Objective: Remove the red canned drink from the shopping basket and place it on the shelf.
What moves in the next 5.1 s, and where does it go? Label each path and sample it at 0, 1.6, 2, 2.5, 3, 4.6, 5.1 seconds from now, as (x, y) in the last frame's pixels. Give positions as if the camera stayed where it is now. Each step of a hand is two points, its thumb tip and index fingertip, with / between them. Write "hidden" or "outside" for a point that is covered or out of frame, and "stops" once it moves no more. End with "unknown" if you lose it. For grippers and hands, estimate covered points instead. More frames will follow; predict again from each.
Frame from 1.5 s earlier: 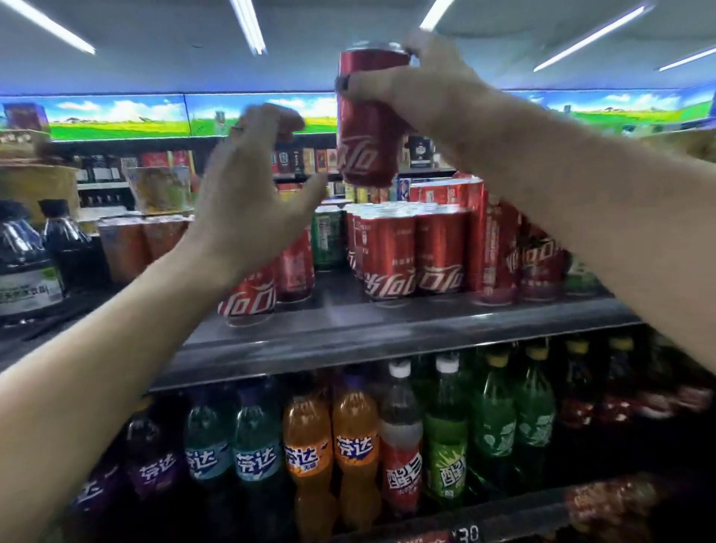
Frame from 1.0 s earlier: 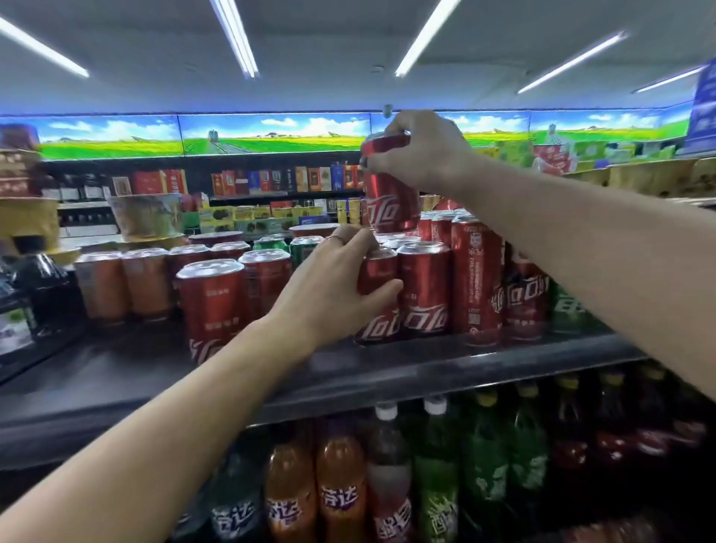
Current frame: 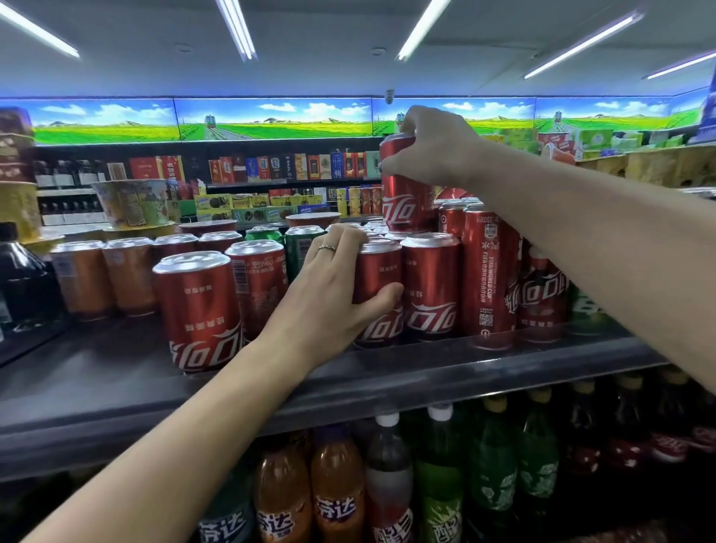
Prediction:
red Coca-Cola can: (406, 185) (393, 212) stops
red Coca-Cola can: (260, 284) (341, 172) (348, 187) (355, 187) (350, 191) (334, 187) (334, 187)
red Coca-Cola can: (199, 311) (199, 311) (199, 311) (199, 311) (199, 311) (219, 238) (304, 207)
left hand: (399, 285)/(370, 248) (344, 272)/(312, 216) (389, 287)/(344, 236) (390, 284)/(348, 221) (392, 283)/(350, 228) (268, 247)/(215, 208) (385, 276)/(342, 240)
right hand: (381, 167)/(401, 140) (319, 135)/(341, 138) (325, 152)/(345, 148) (331, 154)/(358, 133) (312, 184)/(340, 156) (192, 166)/(248, 175) unknown

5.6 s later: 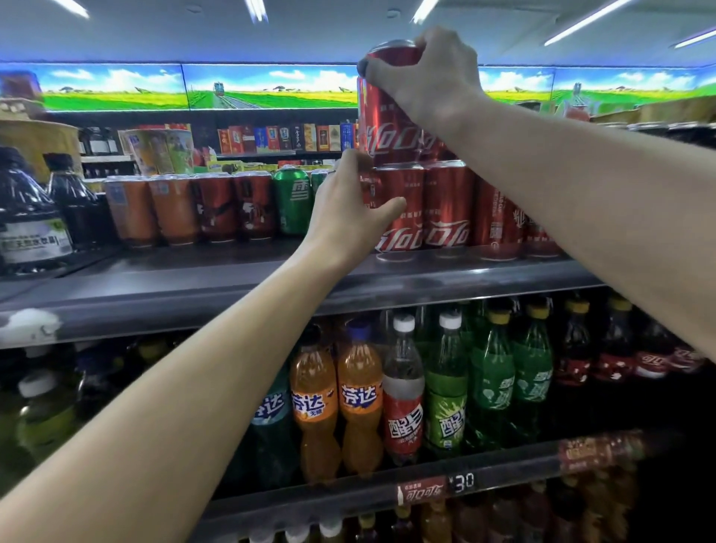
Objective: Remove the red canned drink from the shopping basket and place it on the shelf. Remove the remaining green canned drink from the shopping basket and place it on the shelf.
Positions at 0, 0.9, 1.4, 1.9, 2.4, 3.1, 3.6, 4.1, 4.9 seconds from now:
left hand: (402, 197)/(372, 165) (398, 202)/(374, 166) (342, 295)/(333, 259) outside outside outside outside outside outside
right hand: (355, 55)/(399, 59) (368, 87)/(417, 71) (385, 194)/(411, 161) outside/(339, 531) outside outside outside outside outside

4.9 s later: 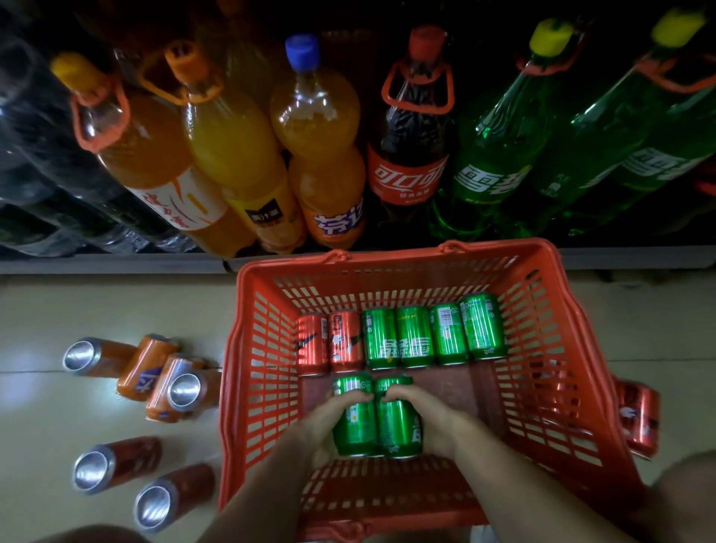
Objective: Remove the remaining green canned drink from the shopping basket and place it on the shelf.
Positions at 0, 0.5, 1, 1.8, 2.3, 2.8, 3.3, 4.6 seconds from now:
bunch of three green Sprite cans: (377, 416) (394, 381) hidden hidden hidden hidden hidden hidden
left hand: (378, 403)/(370, 399) (392, 383)/(374, 325) unknown
right hand: (376, 403)/(370, 409) (402, 355)/(391, 326) unknown

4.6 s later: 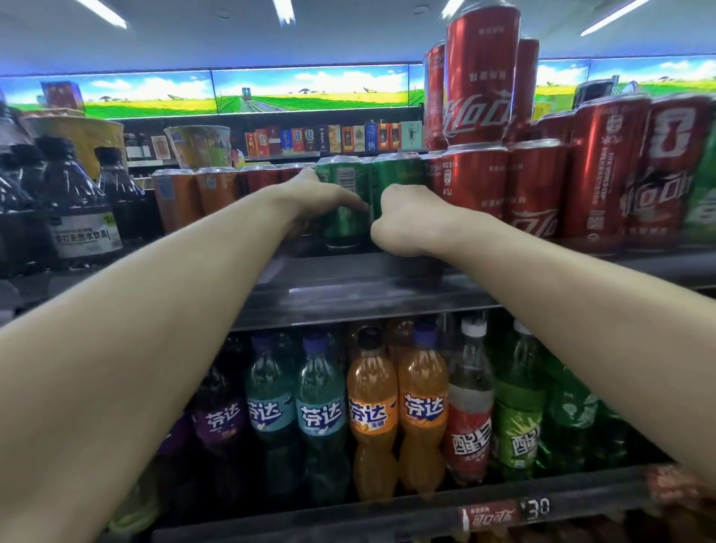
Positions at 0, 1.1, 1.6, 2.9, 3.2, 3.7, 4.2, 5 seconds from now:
bunch of three green Sprite cans: (368, 198) (371, 198) (369, 198) (349, 200) (350, 200) (360, 199) (361, 198) hidden
left hand: (378, 211)/(335, 194) (365, 190)/(364, 191) (332, 118)/(358, 167) (311, 122)/(356, 190) (315, 144)/(340, 196) (342, 211)/(320, 192) (347, 207)/(316, 189) (335, 497)/(329, 482)
right hand: (381, 223)/(388, 230) (376, 225)/(402, 187) (373, 229)/(387, 172) (328, 200)/(345, 127) (363, 193)/(371, 150) (398, 189)/(378, 150) (408, 213)/(375, 156) (355, 455)/(340, 416)

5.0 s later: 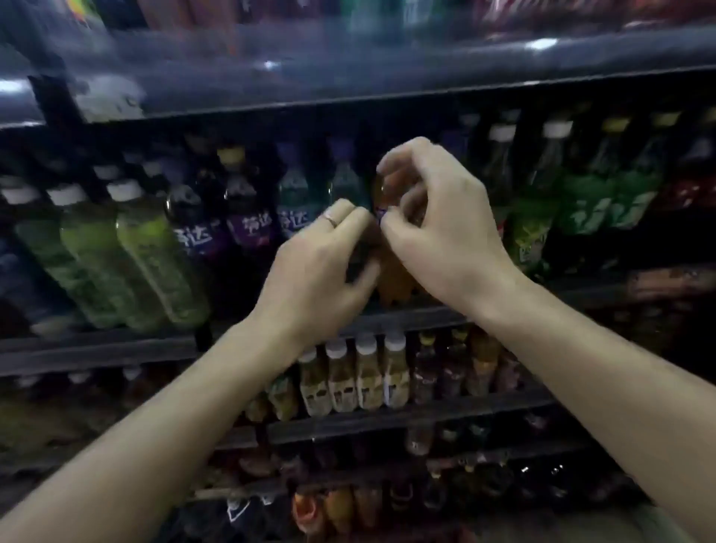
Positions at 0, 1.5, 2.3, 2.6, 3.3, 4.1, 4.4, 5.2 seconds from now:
left hand: (373, 253)/(368, 241) outside outside outside outside outside outside outside/(425, 520)
right hand: (392, 214)/(378, 178) outside outside outside outside outside outside outside/(449, 521)

